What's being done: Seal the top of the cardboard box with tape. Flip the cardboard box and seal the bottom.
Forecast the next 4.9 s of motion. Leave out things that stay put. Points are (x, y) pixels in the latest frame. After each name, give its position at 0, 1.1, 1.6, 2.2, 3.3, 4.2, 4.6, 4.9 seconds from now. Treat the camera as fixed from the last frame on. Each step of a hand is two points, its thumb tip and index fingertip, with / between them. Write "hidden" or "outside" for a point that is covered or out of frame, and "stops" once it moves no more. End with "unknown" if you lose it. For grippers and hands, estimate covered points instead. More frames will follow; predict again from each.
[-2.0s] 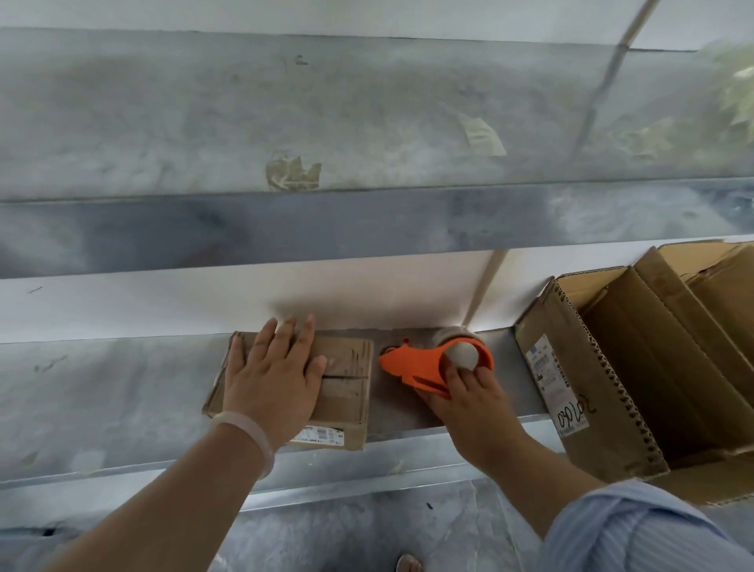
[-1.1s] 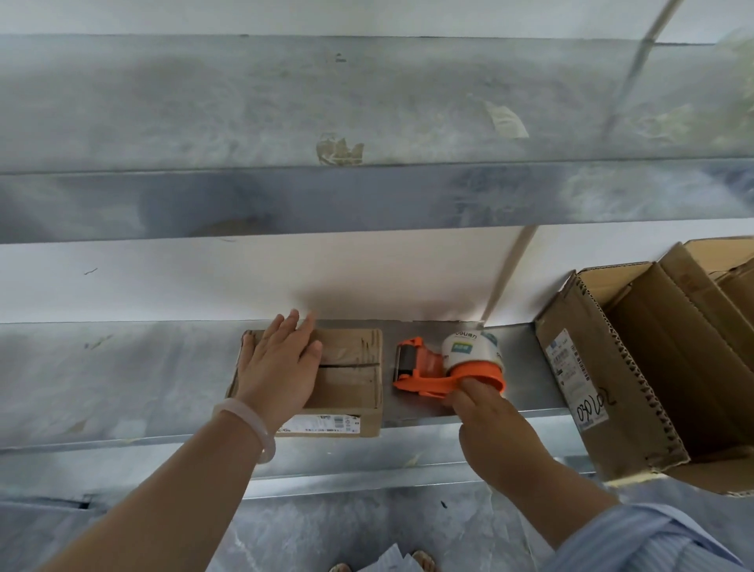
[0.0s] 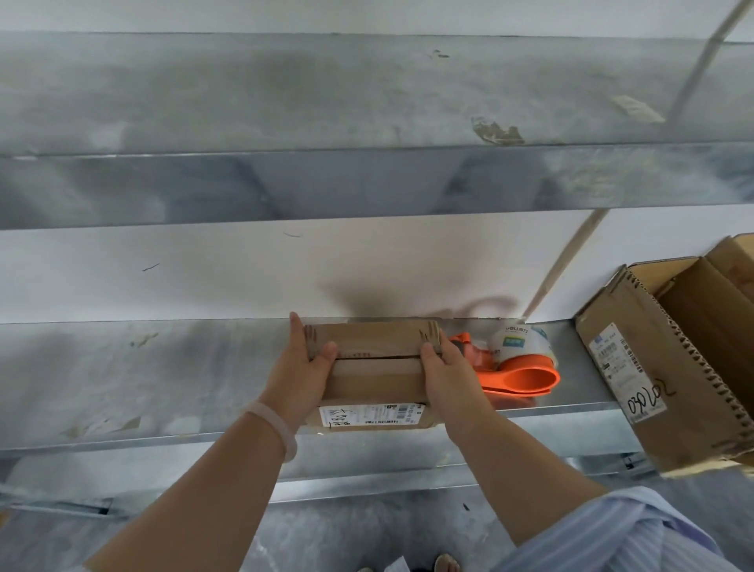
small closed cardboard box: (372, 372) (369, 371) (372, 371) (375, 370) (367, 362) (388, 359) stops
orange tape dispenser with tape roll: (507, 363) (507, 363) (507, 363) (507, 363) (507, 363) (506, 369) (530, 356) (550, 342)
left hand: (336, 339)/(299, 308) (369, 382)/(343, 320) (359, 374)/(341, 322) (340, 340)/(339, 313) (379, 420)/(352, 349) (423, 354)/(415, 326) (537, 363)/(544, 379) (541, 346)/(541, 354)
right hand: (426, 341)/(430, 329) (390, 376)/(384, 340) (393, 369)/(377, 353) (415, 337)/(428, 312) (385, 365)/(398, 320) (522, 391)/(537, 353) (526, 403)/(564, 366) (554, 406)/(568, 365)

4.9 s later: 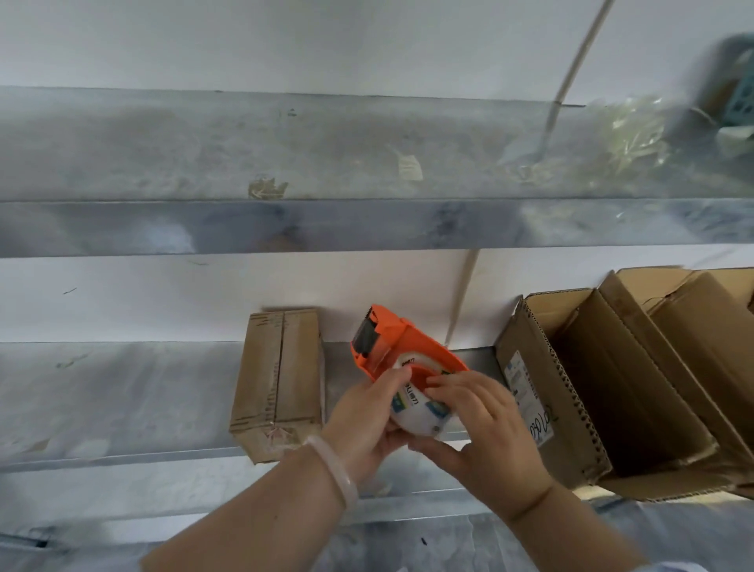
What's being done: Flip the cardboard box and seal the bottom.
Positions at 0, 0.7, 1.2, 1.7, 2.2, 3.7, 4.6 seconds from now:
orange tape dispenser with tape roll: (409, 368) (424, 367) (392, 395) (377, 411) (364, 425) (395, 415) (382, 411)
left hand: (413, 372)/(422, 380) (394, 360)/(424, 373) (350, 327)/(366, 340) (324, 351)/(343, 364) (304, 370)/(321, 393) (188, 391)/(194, 394) (228, 417)/(217, 399)
right hand: (413, 430)/(433, 390) (457, 355)/(425, 331) (417, 438)/(400, 361) (402, 447)/(381, 374) (386, 449)/(363, 394) (423, 426)/(407, 398) (391, 424)/(380, 402)

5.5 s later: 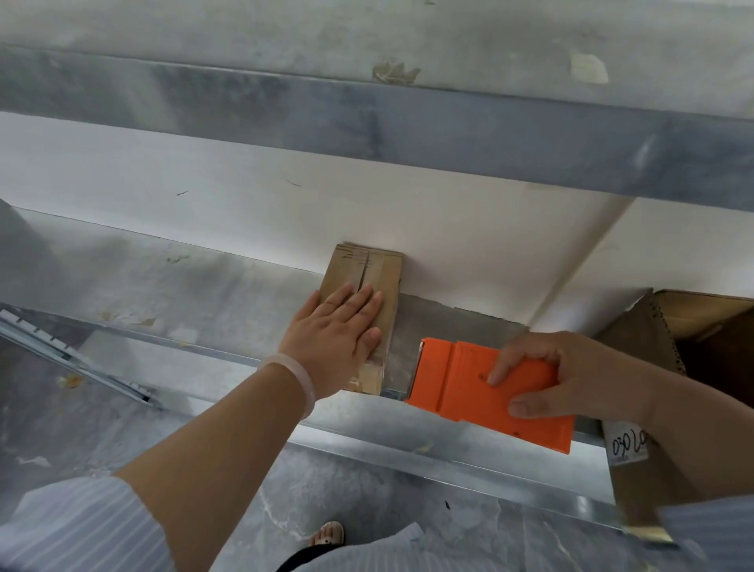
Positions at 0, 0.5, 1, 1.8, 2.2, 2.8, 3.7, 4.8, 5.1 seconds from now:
orange tape dispenser with tape roll: (491, 392) (477, 398) (439, 400) (425, 406) (435, 399) (385, 413) (403, 412) (489, 342) (478, 346)
left hand: (373, 327)/(381, 284) (374, 327)/(382, 285) (374, 330)/(384, 285) (377, 332)/(386, 287) (376, 341)/(383, 292) (380, 338)/(386, 294) (382, 337)/(389, 295) (376, 342)/(383, 306) (378, 344)/(376, 315)
right hand: (511, 411)/(494, 379) (464, 408)/(456, 381) (409, 393)/(402, 375) (404, 397)/(397, 391) (410, 417)/(408, 407) (373, 396)/(380, 385) (381, 398)/(386, 377) (505, 402)/(469, 362) (483, 390)/(460, 372)

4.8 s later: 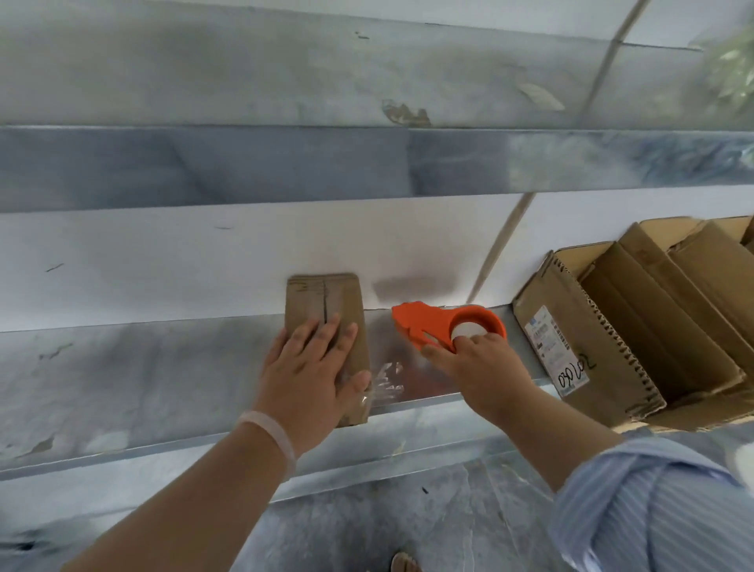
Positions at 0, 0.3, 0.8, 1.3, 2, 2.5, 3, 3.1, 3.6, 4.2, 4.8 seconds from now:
small closed cardboard box: (326, 348) (326, 348) (326, 348) (326, 348) (326, 348) (326, 348) (326, 348) (305, 350) (303, 352) (297, 350) (289, 352)
orange tape dispenser with tape roll: (450, 330) (439, 336) (439, 358) stops
left hand: (364, 366)/(349, 328) (363, 367)/(343, 339) (368, 368)/(346, 316) (339, 375)/(320, 322) (298, 344)/(317, 326) (302, 403)/(302, 372) (269, 398)/(259, 344) (266, 398)/(249, 347) (249, 397)/(245, 353) (280, 371)/(263, 339) (288, 401)/(286, 375)
right hand: (479, 377)/(437, 353) (456, 374)/(428, 365) (455, 397)/(428, 383) (362, 363)/(362, 369) (346, 375)/(347, 356) (320, 397)/(314, 365) (340, 391)/(330, 345) (334, 395)/(336, 345) (330, 388)/(343, 348) (306, 368)/(328, 336) (313, 393)/(309, 367)

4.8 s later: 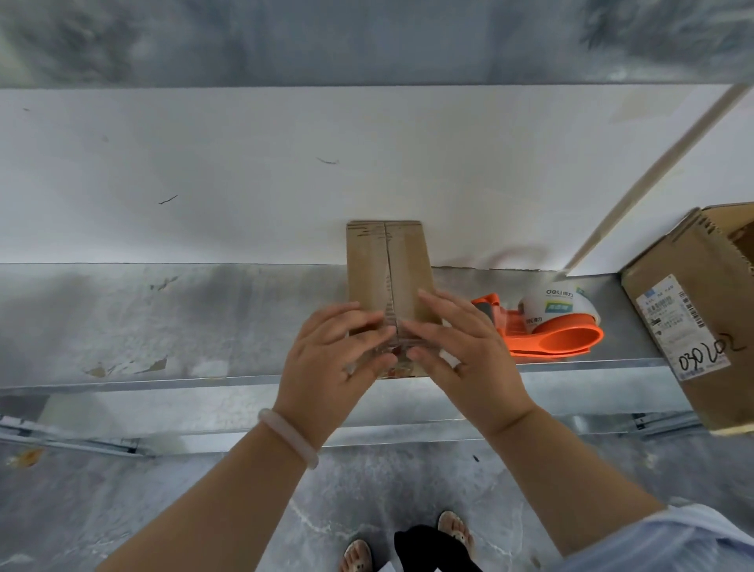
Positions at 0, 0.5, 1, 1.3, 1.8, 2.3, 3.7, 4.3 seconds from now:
small closed cardboard box: (390, 297) (390, 297) (389, 297) (389, 296) (390, 299) (405, 342) (399, 299) (408, 297)
left hand: (389, 347)/(384, 321) (377, 341)/(383, 324) (392, 310)/(371, 282) (369, 309)/(354, 284) (359, 313)/(361, 287) (353, 333)/(348, 305) (393, 344)/(367, 306) (433, 321)/(401, 288)
right hand: (414, 342)/(408, 316) (419, 343)/(412, 321) (406, 321)/(431, 287) (422, 317)/(434, 287) (416, 324)/(428, 292) (461, 339)/(456, 314) (505, 309)/(512, 262) (553, 338)/(554, 291)

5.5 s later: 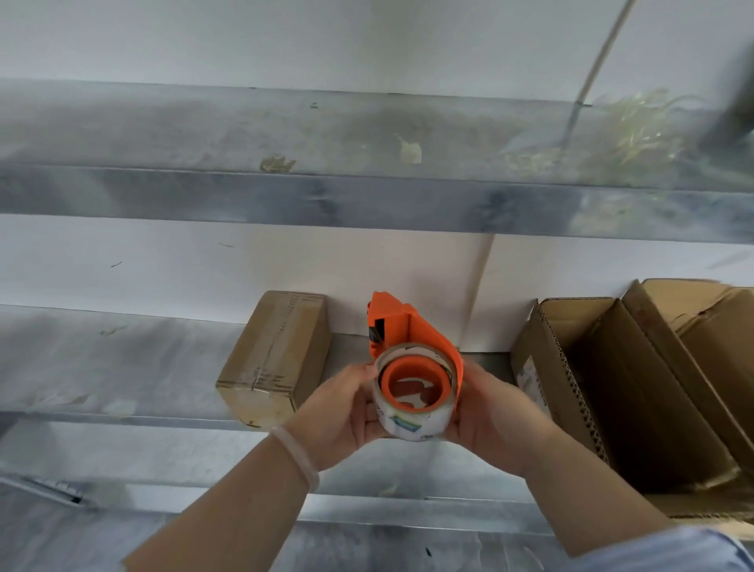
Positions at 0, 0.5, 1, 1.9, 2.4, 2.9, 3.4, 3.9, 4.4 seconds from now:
orange tape dispenser with tape roll: (412, 369) (400, 384) (376, 410) (363, 415) (350, 408) (347, 409) (349, 408) (376, 409) (346, 414)
left hand: (382, 364)/(413, 371) (331, 319)/(368, 344) (326, 347)/(336, 361) (205, 355)/(213, 357) (209, 368)/(221, 370) (194, 377)/(179, 359) (275, 352)/(283, 325) stops
right hand: (448, 355)/(414, 358) (422, 411)/(412, 336) (396, 444)/(367, 376) (387, 436)/(357, 401) (371, 427)/(341, 393) (366, 426)/(337, 393) (359, 431)/(343, 395) (373, 427)/(356, 392) (318, 422)/(315, 398)

